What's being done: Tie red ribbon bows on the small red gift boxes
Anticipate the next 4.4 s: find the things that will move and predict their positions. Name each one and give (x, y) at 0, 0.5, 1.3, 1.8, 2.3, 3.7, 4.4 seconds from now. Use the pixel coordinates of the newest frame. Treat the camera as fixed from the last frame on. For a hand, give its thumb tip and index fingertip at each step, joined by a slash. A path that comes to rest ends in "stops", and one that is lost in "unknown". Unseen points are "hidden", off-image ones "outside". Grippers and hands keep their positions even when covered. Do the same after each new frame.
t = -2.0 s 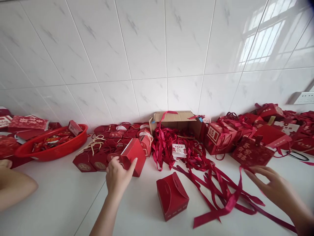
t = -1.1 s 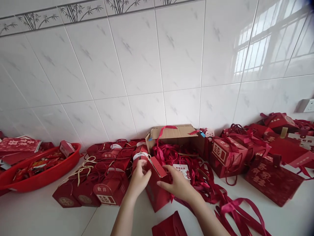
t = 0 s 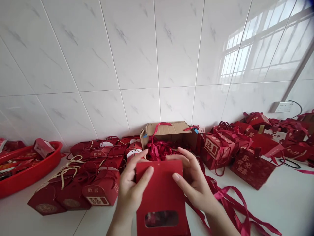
red gift box with window: (161, 199) (132, 180) (153, 197) (161, 195) (162, 198) (164, 201) (165, 198)
white illustrated wedding card: hidden (175, 166) (166, 182) (164, 177) (163, 182) (165, 185) (164, 182)
left hand: (150, 163)/(145, 153) (122, 156)/(110, 149) (152, 163)/(149, 154) (157, 163)/(153, 158) (156, 167)/(154, 164) (157, 168)/(154, 165) (161, 168)/(157, 163)
right hand: (178, 171)/(178, 150) (183, 166)/(177, 165) (174, 173)/(171, 160) (167, 170)/(170, 167) (165, 175)/(172, 166) (166, 177)/(173, 165) (168, 176)/(174, 168)

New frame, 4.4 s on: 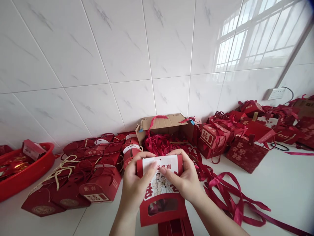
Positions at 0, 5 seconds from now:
right hand: (164, 170)/(170, 161) (178, 157)/(177, 157)

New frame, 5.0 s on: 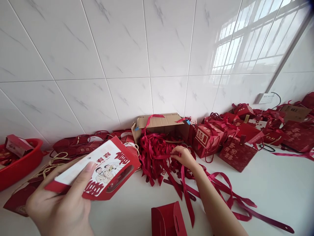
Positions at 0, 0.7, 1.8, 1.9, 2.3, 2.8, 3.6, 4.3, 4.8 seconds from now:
red gift box with window: hidden (112, 179) (144, 165) (142, 165) (142, 166) (158, 179) (168, 176) (171, 170) (175, 165)
white illustrated wedding card: hidden (112, 176) (150, 163) (149, 163) (149, 163) (159, 176) (170, 175) (175, 173) (177, 165)
dark red handle strap: (192, 191) (192, 191) (176, 207) (174, 206) (168, 207) (176, 180) (180, 185) (181, 190) (160, 178)
small gold fastener: hidden hidden hidden hidden hidden hidden hidden (178, 183) (179, 174)
right hand: (173, 156)/(172, 156) (195, 167)/(196, 168) (160, 196)/(158, 197) (156, 192)/(155, 198) (156, 186)/(154, 193) (173, 178)/(171, 181) (175, 183)/(176, 186) (180, 186)/(190, 182) (180, 174)/(190, 171)

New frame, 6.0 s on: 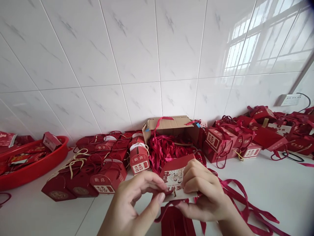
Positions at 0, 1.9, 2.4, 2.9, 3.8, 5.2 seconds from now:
white illustrated wedding card: (178, 183) (175, 177) (176, 176) (175, 177) (178, 181) (176, 177)
dark red handle strap: (164, 205) (156, 200) (155, 196) (154, 201) (156, 203) (157, 200)
right hand: (179, 201)/(187, 199) (179, 198)/(175, 193) (179, 193)/(176, 190) (177, 198)/(173, 193) (184, 201)/(178, 195) (184, 195)/(181, 186)

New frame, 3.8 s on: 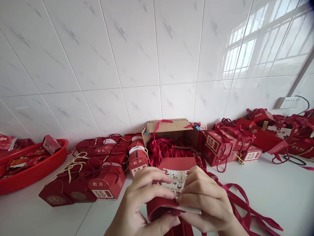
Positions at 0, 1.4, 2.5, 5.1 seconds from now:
red gift box with window: (176, 180) (173, 179) (171, 185) (257, 164)
white illustrated wedding card: (177, 186) (174, 181) (170, 187) (262, 158)
dark red handle strap: (153, 208) (155, 206) (162, 178) (264, 145)
left hand: (178, 215)/(175, 200) (176, 210)/(178, 194) (162, 178)/(171, 173) unknown
right hand: (181, 207)/(175, 200) (181, 200)/(178, 191) (170, 180)/(168, 174) (183, 163)/(184, 160)

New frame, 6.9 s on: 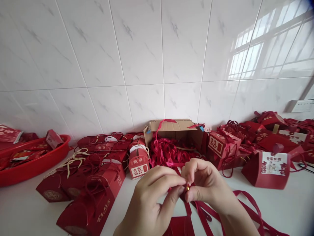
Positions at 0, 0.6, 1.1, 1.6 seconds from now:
small gold fastener: (187, 188) (194, 180) hidden hidden
left hand: (178, 188)/(188, 189) outside/(141, 219) outside outside
right hand: (184, 202)/(192, 186) (195, 191)/(197, 185) (234, 228)/(219, 212) outside

